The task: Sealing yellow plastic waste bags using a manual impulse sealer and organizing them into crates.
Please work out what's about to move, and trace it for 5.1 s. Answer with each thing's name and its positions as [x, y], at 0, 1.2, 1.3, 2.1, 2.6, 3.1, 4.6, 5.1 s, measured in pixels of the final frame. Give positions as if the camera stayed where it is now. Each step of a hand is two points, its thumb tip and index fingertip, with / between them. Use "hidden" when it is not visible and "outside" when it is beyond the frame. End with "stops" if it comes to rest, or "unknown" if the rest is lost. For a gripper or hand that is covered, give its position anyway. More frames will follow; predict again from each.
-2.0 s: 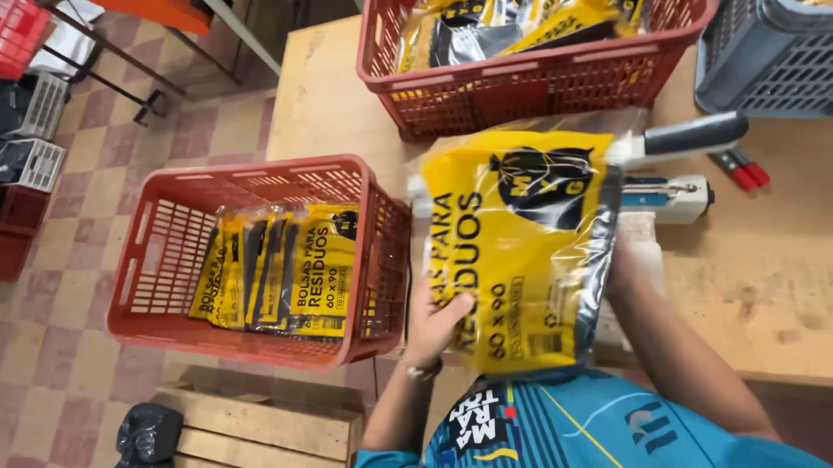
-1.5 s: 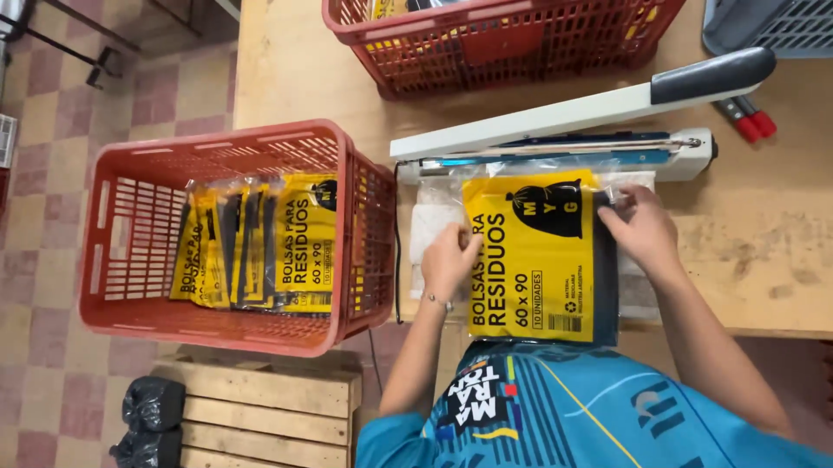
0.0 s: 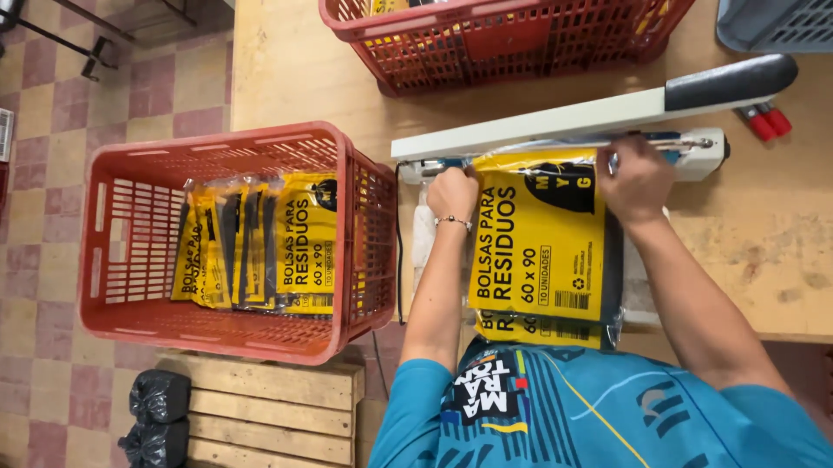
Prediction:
impulse sealer lever arm with black handle: [596, 113] [563, 147] [564, 147] [562, 146] [591, 119] stops
yellow pack of waste bags: [544, 237] [545, 242] [546, 242] [551, 249] [518, 243] [475, 172] outside hidden
yellow pack of waste bags: [540, 330] [540, 330] [540, 330] [540, 330] [540, 330] [540, 330] [540, 330] [555, 259]
left hand: [469, 169]/[463, 183] [477, 205]/[472, 208] [492, 212]/[480, 214] [512, 229]/[492, 223] [481, 258]/[480, 246] [391, 282]/[399, 223] outside [474, 162]/[459, 169]
right hand: [600, 149]/[609, 155] [576, 124]/[584, 129] [576, 123]/[584, 127] [576, 117]/[577, 119] [579, 225]/[596, 196] [533, 182]/[544, 147] [660, 313]/[655, 303] [608, 244]/[632, 243]

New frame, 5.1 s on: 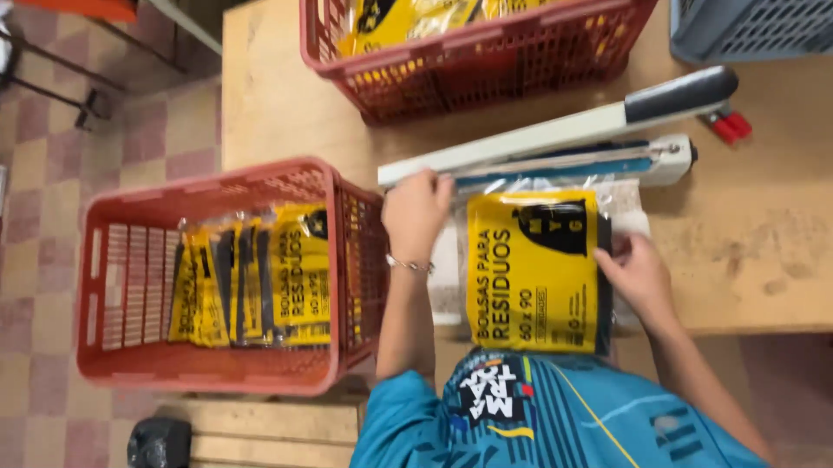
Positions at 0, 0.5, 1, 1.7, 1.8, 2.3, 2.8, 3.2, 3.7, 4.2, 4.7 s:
impulse sealer lever arm with black handle: [560, 131] [560, 131] [560, 131] [547, 142] [541, 152] [532, 166] [528, 166] [536, 163] [546, 136] stops
yellow pack of waste bags: [538, 269] [532, 277] [528, 261] [528, 254] [525, 254] [522, 252] [522, 252] [522, 252] [522, 252] [503, 260] [467, 118]
yellow pack of waste bags: [302, 266] [302, 266] [302, 266] [302, 266] [302, 266] [302, 266] [313, 265] [321, 265] [272, 267] [168, 323] [365, 386]
left hand: [451, 181]/[438, 190] [461, 234]/[458, 240] [449, 215]/[445, 216] [449, 208]/[448, 205] [447, 206]/[445, 200] [430, 259]/[421, 251] [264, 261]/[250, 270] [272, 242]/[269, 247] [247, 239]/[241, 228] [158, 388]/[101, 375] [284, 467]/[316, 405]
right hand: [590, 251]/[613, 248] [583, 197]/[592, 193] [591, 169]/[604, 158] [536, 114]/[557, 122] [542, 122]/[559, 131] [562, 142]/[572, 147] [563, 138]/[564, 127] [555, 139]/[563, 141] [529, 175]/[535, 162] [531, 250]/[557, 234] [519, 93]/[541, 83]

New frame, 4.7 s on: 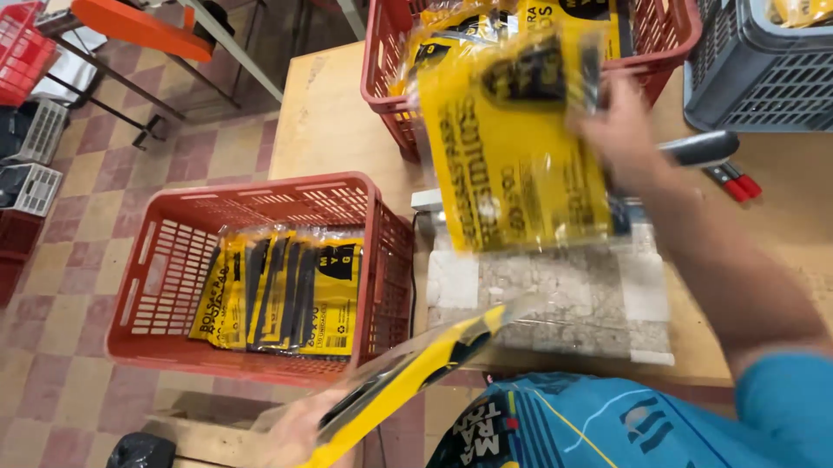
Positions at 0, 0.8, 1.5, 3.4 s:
yellow pack of waste bags: [517, 143] [511, 59] [511, 59] hidden
yellow pack of waste bags: [397, 383] [549, 297] [551, 285] [544, 280]
left hand: [322, 438]/[352, 390] [484, 236]/[481, 241] [477, 218]/[469, 226] [301, 283]/[275, 274]
right hand: [569, 121]/[589, 114] [604, 222]/[600, 225] [599, 205]/[606, 206] unknown

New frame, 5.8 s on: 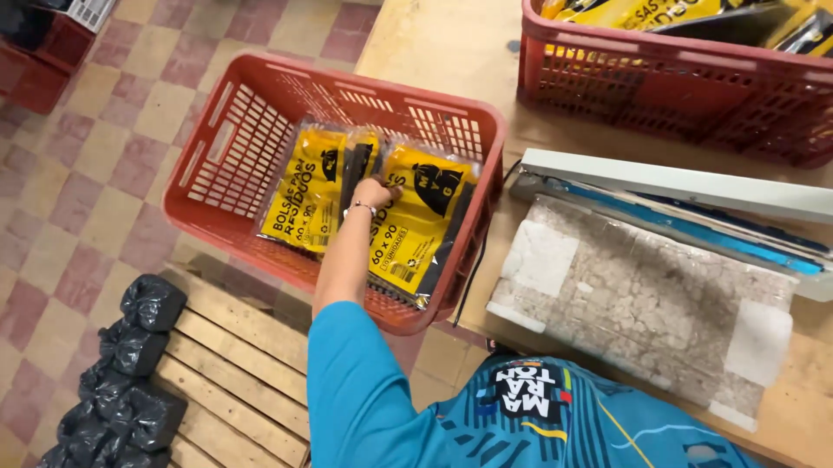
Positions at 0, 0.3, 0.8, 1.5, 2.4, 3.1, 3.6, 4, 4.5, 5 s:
impulse sealer lever arm with black handle: [729, 194] [729, 194] [729, 194] [729, 194] [729, 194] [729, 204] [701, 218] [685, 211] [693, 207] [767, 195]
yellow pack of waste bags: [416, 224] [412, 225] [405, 218] [572, 240] [629, 303] [634, 298] [644, 291] stops
yellow pack of waste bags: hidden hidden hidden [440, 215] [440, 215] [440, 215] [440, 215] [440, 215] [423, 216] [418, 221]
left hand: [404, 191]/[387, 186] [415, 170]/[388, 167] [408, 171]/[401, 162] [605, 387]/[582, 327] [590, 215]/[584, 210] [586, 207]/[583, 202] [592, 254]/[588, 251] [397, 194]/[386, 185] [391, 204]/[385, 200] [411, 203]/[391, 204]
right hand: [804, 101]/[784, 106] [742, 223]/[737, 225] [690, 299]/[682, 301] [663, 305]/[683, 235] [745, 259]/[747, 272] [741, 175]/[761, 187] [739, 200]/[743, 213] [733, 194]/[733, 201] [736, 193]/[735, 199] [726, 251]/[731, 256]

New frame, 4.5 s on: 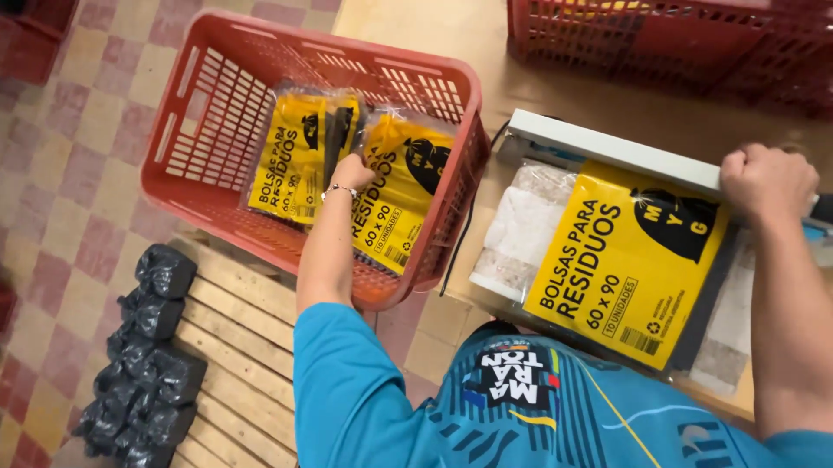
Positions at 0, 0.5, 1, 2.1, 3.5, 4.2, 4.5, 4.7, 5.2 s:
impulse sealer lever arm with black handle: [696, 173] [775, 170] stops
yellow pack of waste bags: [631, 264] [631, 264] [617, 261] outside hidden hidden hidden hidden hidden
yellow pack of waste bags: [401, 192] [395, 196] [396, 198] [614, 258] [652, 314] [633, 294] [652, 306] [702, 337] outside
left hand: [375, 176]/[369, 172] [395, 176]/[376, 177] [394, 172]/[376, 174] [543, 292]/[533, 275] [559, 193]/[568, 205] [587, 197]/[579, 182] [579, 186]/[571, 185] [590, 233]/[587, 236] outside
right hand: [744, 157]/[744, 163] [720, 226]/[725, 232] [644, 267]/[700, 273] [649, 237]/[672, 141] [777, 275]/[792, 276] [746, 246]/[751, 243] [779, 303]/[796, 309] outside outside

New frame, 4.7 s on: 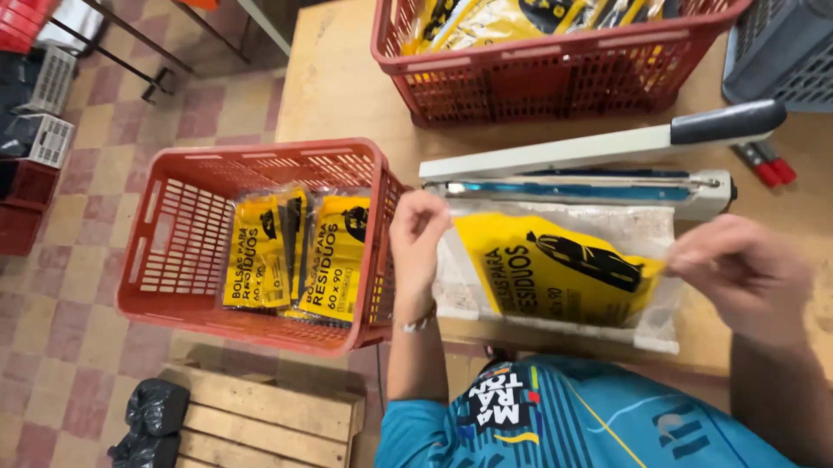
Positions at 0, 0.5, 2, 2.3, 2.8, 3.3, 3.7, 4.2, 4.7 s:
impulse sealer lever arm with black handle: [603, 146] [603, 146] [603, 146] [603, 146] [584, 169] [577, 176] [571, 176] [581, 181] [578, 163]
yellow pack of waste bags: [557, 266] [612, 244] [561, 264] [559, 261] [556, 266] [557, 259] stops
left hand: [451, 212]/[444, 213] [467, 395]/[486, 374] [487, 208]/[484, 209] [487, 207]/[485, 206] [489, 204]/[485, 205] [351, 222]/[345, 244] [276, 252]/[273, 255] [317, 202]/[269, 204] [296, 207]/[291, 211]
right hand: [678, 266]/[692, 259] [737, 128]/[784, 127] [649, 204]/[653, 203] [639, 194]/[636, 193] [572, 148]/[591, 151] [577, 153]/[602, 168] [579, 151]/[604, 168] [587, 154]/[609, 173] [587, 145]/[590, 152]

